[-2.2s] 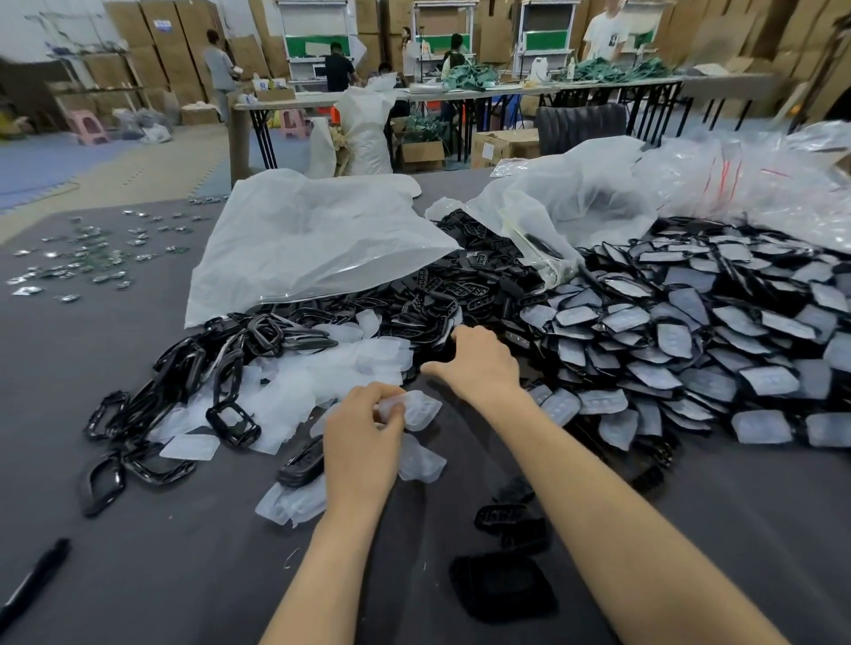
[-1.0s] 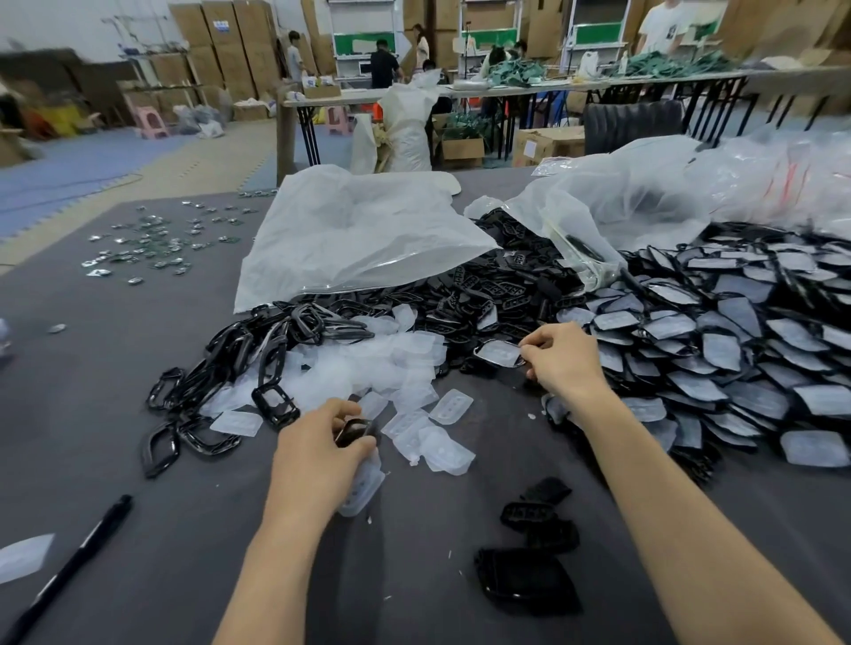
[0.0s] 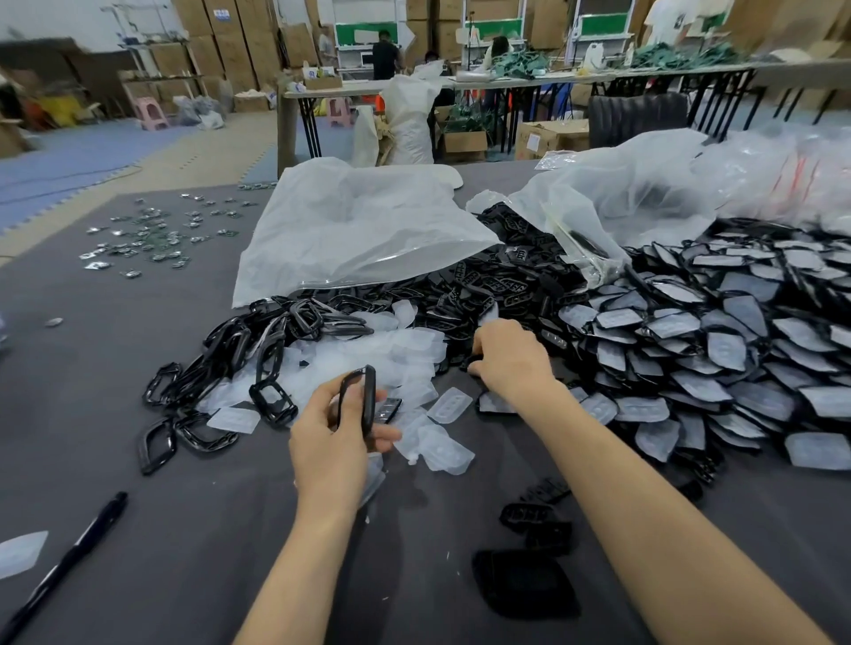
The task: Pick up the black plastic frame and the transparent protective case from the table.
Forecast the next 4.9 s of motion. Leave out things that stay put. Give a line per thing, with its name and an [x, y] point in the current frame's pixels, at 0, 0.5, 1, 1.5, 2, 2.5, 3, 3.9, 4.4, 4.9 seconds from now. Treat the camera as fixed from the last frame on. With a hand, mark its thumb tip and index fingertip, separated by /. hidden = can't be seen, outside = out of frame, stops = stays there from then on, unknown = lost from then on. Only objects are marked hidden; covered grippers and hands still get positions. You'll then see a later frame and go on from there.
black plastic frame: [354, 402] [430, 387] [470, 391] [480, 395] [481, 397] [479, 396] [479, 396] [488, 400] [495, 402] [500, 403]
small black button insert: hidden [492, 396] [507, 384] [527, 377] [530, 375] [531, 375] [529, 377] [521, 390] [507, 393] [501, 401]
left hand: [353, 383]/[368, 379] [443, 387]/[432, 352] [468, 399]/[470, 357] [494, 409]/[465, 354] [497, 413]/[465, 362] [496, 409]/[465, 360] [497, 411]/[467, 361] [504, 415]/[477, 363] [504, 422]/[490, 362] [509, 421]/[504, 363]
right hand: [472, 361]/[482, 353] [491, 380]/[500, 377] [510, 376]/[507, 375] [533, 371]/[533, 357] [543, 367]/[542, 365] [542, 369]/[543, 368] [542, 371]/[541, 367] [534, 381]/[529, 370] [525, 383]/[515, 375] [509, 392]/[511, 375]

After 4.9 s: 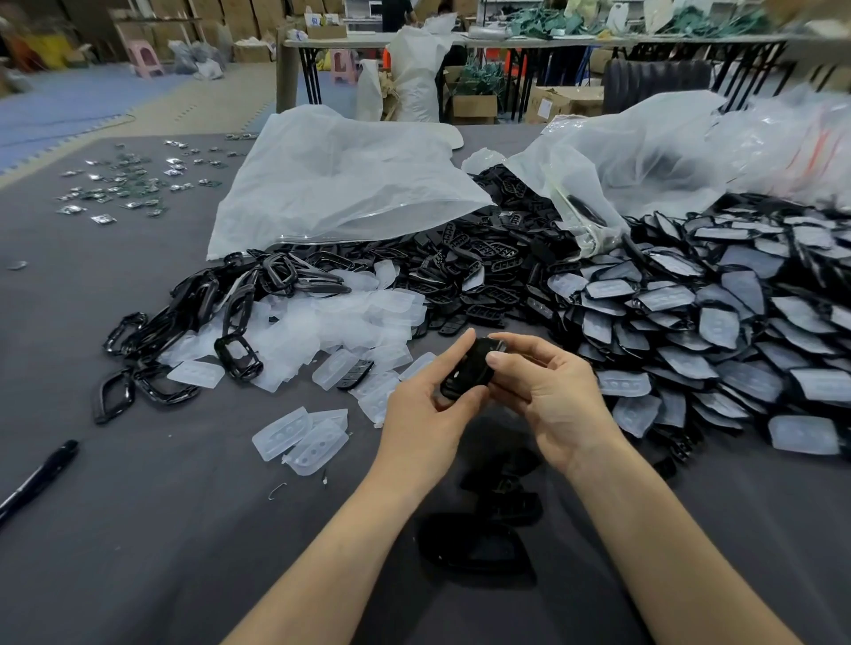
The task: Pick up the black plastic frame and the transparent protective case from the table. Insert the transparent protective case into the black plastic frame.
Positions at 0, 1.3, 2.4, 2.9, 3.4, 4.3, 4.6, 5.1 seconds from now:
black plastic frame: [471, 368] [455, 362] [400, 343] [407, 344] [419, 357] [444, 375] [446, 367] [441, 359]
small black button insert: [473, 367] [456, 365] [401, 343] [408, 344] [420, 357] [440, 364] [447, 367] [444, 357]
transparent protective case: [419, 366] hidden [422, 376] [465, 341] [503, 337] [467, 344] [503, 345] [507, 314]
left hand: [481, 389]/[478, 327] [440, 361]/[447, 336] [392, 352]/[410, 334] [398, 354]/[419, 334] [415, 354]/[442, 341] [460, 361]/[474, 354] [449, 370]/[475, 356] [435, 364]/[423, 304]
right hand: [483, 358]/[486, 341] [500, 360]/[479, 347] [428, 386]/[425, 368] [486, 333]/[484, 341] [517, 341]/[529, 343] [480, 343]/[493, 324] [527, 338]/[509, 332] [518, 318]/[519, 321]

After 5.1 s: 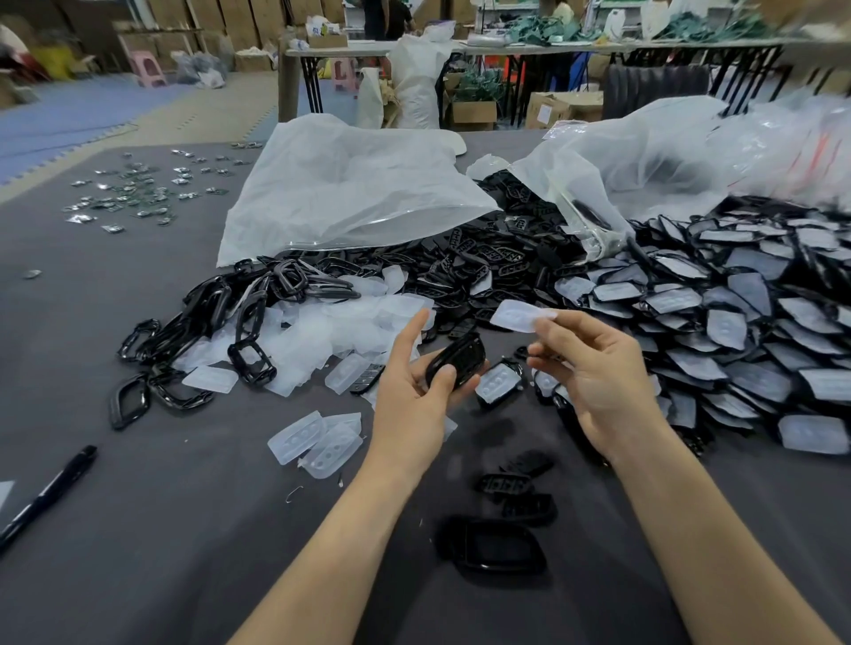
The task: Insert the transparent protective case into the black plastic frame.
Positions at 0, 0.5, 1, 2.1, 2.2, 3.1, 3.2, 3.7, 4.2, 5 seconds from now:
black plastic frame: [455, 362] [468, 371] [485, 380] [483, 384] [480, 387] [506, 372] [498, 373] [483, 368] [480, 370] [572, 307]
transparent protective case: [521, 317] [476, 367] [485, 377] [484, 384] [482, 387] [506, 372] [498, 373] [483, 366] [480, 369] [571, 304]
left hand: [449, 367]/[437, 307] [474, 369]/[455, 310] [487, 377]/[477, 328] [470, 371]/[494, 358] [472, 368]/[491, 362] [496, 383]/[500, 349] [498, 388]/[501, 350] [487, 384]/[497, 348] [485, 383]/[498, 361] [405, 352]/[421, 334]
right hand: [531, 321]/[532, 323] [490, 358]/[492, 358] [496, 370]/[505, 358] [488, 363]/[492, 365] [484, 365]/[488, 365] [516, 349]/[517, 350] [508, 351]/[509, 350] [482, 364]/[490, 347] [487, 365]/[483, 348] [593, 307]/[587, 305]

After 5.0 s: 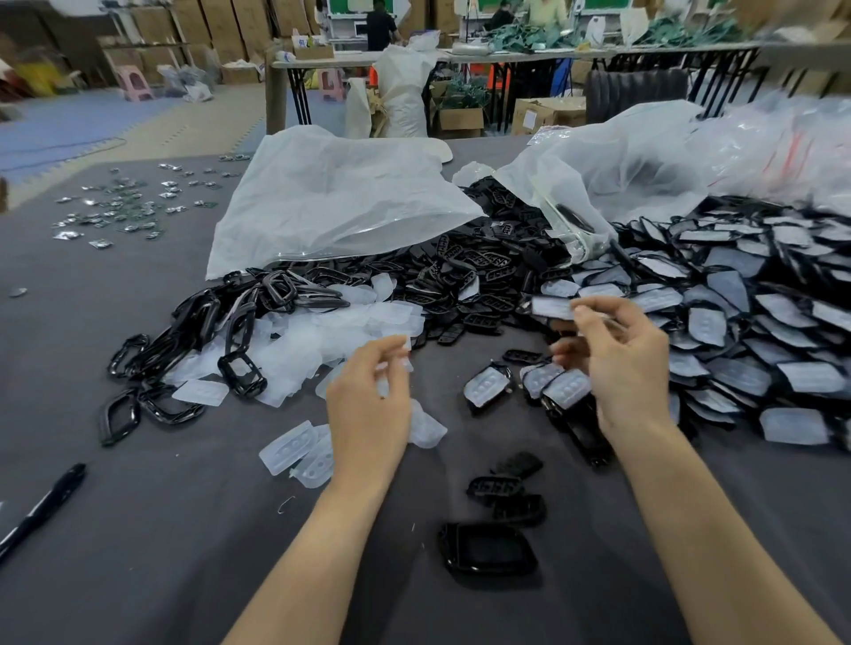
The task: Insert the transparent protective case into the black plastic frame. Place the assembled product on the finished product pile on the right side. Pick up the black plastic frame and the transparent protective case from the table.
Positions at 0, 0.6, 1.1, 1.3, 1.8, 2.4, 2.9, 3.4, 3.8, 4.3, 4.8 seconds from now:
black plastic frame: [556, 310] [677, 303] hidden hidden hidden hidden hidden hidden hidden hidden hidden
transparent protective case: [555, 307] [676, 299] hidden hidden hidden hidden hidden hidden hidden hidden hidden
black plastic frame: hidden hidden hidden hidden hidden hidden hidden hidden [478, 381] [445, 381] [458, 372]
small black button insert: hidden hidden hidden hidden hidden hidden [502, 395] [519, 381] [512, 373] [504, 362] [477, 382]
left hand: [393, 360]/[409, 341] [391, 382]/[400, 356] [385, 360]/[384, 324] [388, 361]/[393, 333] [406, 377]/[426, 345] [328, 296]/[344, 290] [417, 280]/[431, 282] [492, 317]/[486, 312] [503, 364]/[524, 357] [430, 334]/[459, 323] [450, 354]/[472, 323]
right hand: [576, 309]/[570, 307] [667, 309]/[694, 293] [659, 317]/[680, 301] [641, 306]/[635, 301] [428, 414]/[414, 403] [459, 395]/[461, 398] [471, 383]/[484, 397] [496, 368]/[509, 382] [499, 347]/[494, 334] [503, 350]/[510, 366] [468, 355]/[484, 376]

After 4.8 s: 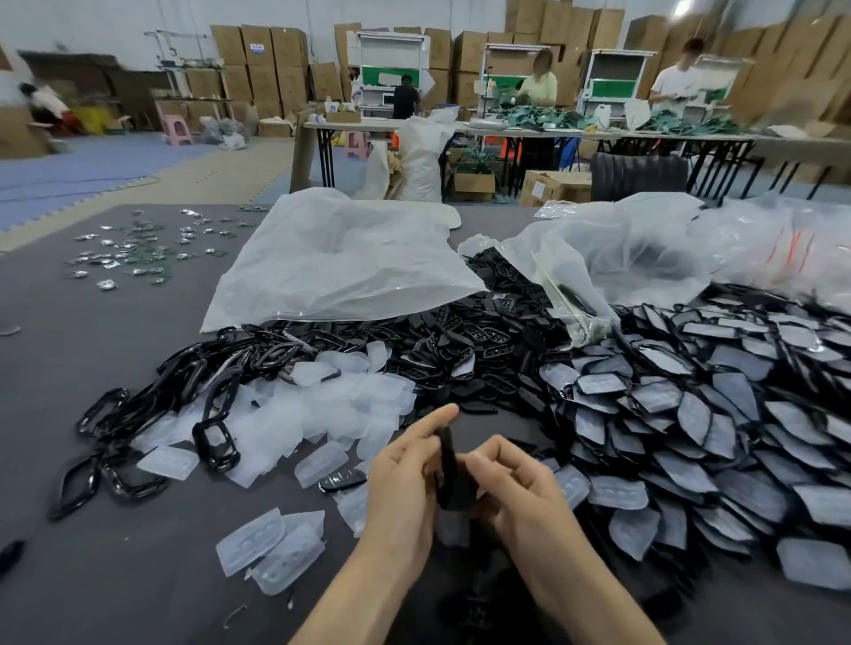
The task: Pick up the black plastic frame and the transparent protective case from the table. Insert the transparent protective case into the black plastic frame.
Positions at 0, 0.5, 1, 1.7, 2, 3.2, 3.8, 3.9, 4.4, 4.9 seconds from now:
black plastic frame: [445, 465] [483, 470] [472, 430] [472, 424] [471, 424] [486, 427] [499, 440] [502, 443] [506, 449] [510, 455]
small black button insert: [463, 487] [512, 445] [525, 424] [530, 432] [525, 434] [520, 426] [503, 439] [504, 442] [507, 448] [511, 453]
left hand: [438, 443]/[464, 411] [483, 444]/[497, 431] [460, 439]/[463, 413] [455, 443]/[466, 418] [455, 442]/[466, 416] [475, 443]/[478, 422] [489, 453]/[497, 434] [492, 455]/[500, 436] [495, 457]/[503, 440] [498, 459]/[508, 442]
right hand: [456, 455]/[471, 479] [527, 427]/[517, 440] [542, 423]/[525, 436] [532, 430]/[549, 431] [525, 433]/[533, 424] [531, 427]/[548, 451] [518, 446]/[506, 437] [514, 435]/[504, 432] [506, 439]/[502, 433] [504, 443]/[506, 441]

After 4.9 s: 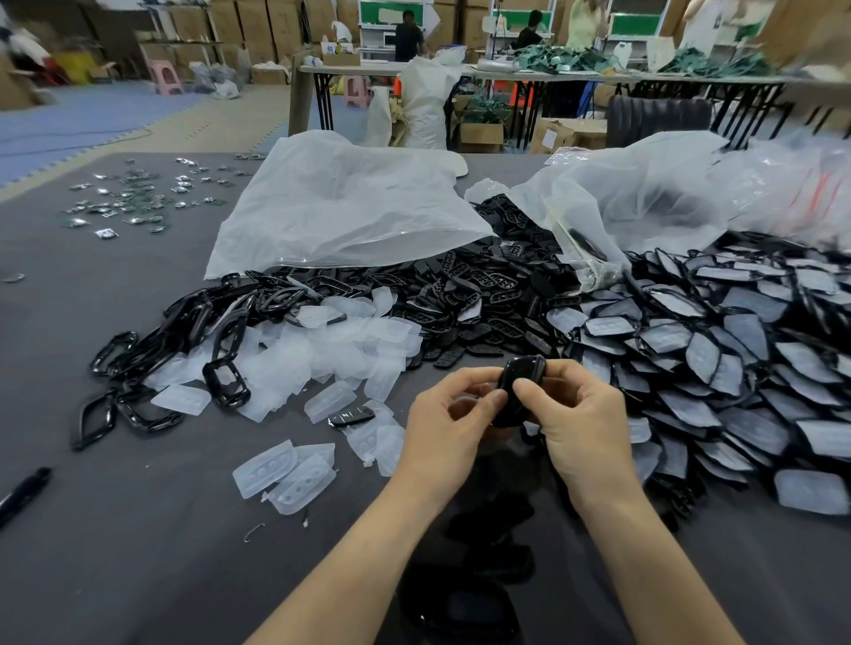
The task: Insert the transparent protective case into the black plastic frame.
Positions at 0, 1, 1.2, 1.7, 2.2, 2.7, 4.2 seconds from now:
black plastic frame: [519, 390] [501, 405] [502, 411] [415, 373] [414, 372] [421, 375] [506, 399]
small black button insert: [520, 387] [501, 405] [502, 411] [417, 373] [415, 372] [422, 375] hidden
transparent protective case: [463, 454] [463, 454] [463, 454] [463, 454] [460, 444] [558, 361] [509, 397]
left hand: [506, 393]/[517, 376] [500, 389]/[535, 413] [503, 414]/[533, 410] [416, 366]/[425, 353] [413, 364]/[416, 345] [420, 363]/[424, 350] [512, 418]/[527, 361]
right hand: [512, 379]/[515, 376] [506, 408]/[505, 398] [497, 417]/[489, 397] [474, 428]/[452, 406] [456, 420]/[477, 431] [536, 369]/[544, 355] [508, 382]/[509, 381]

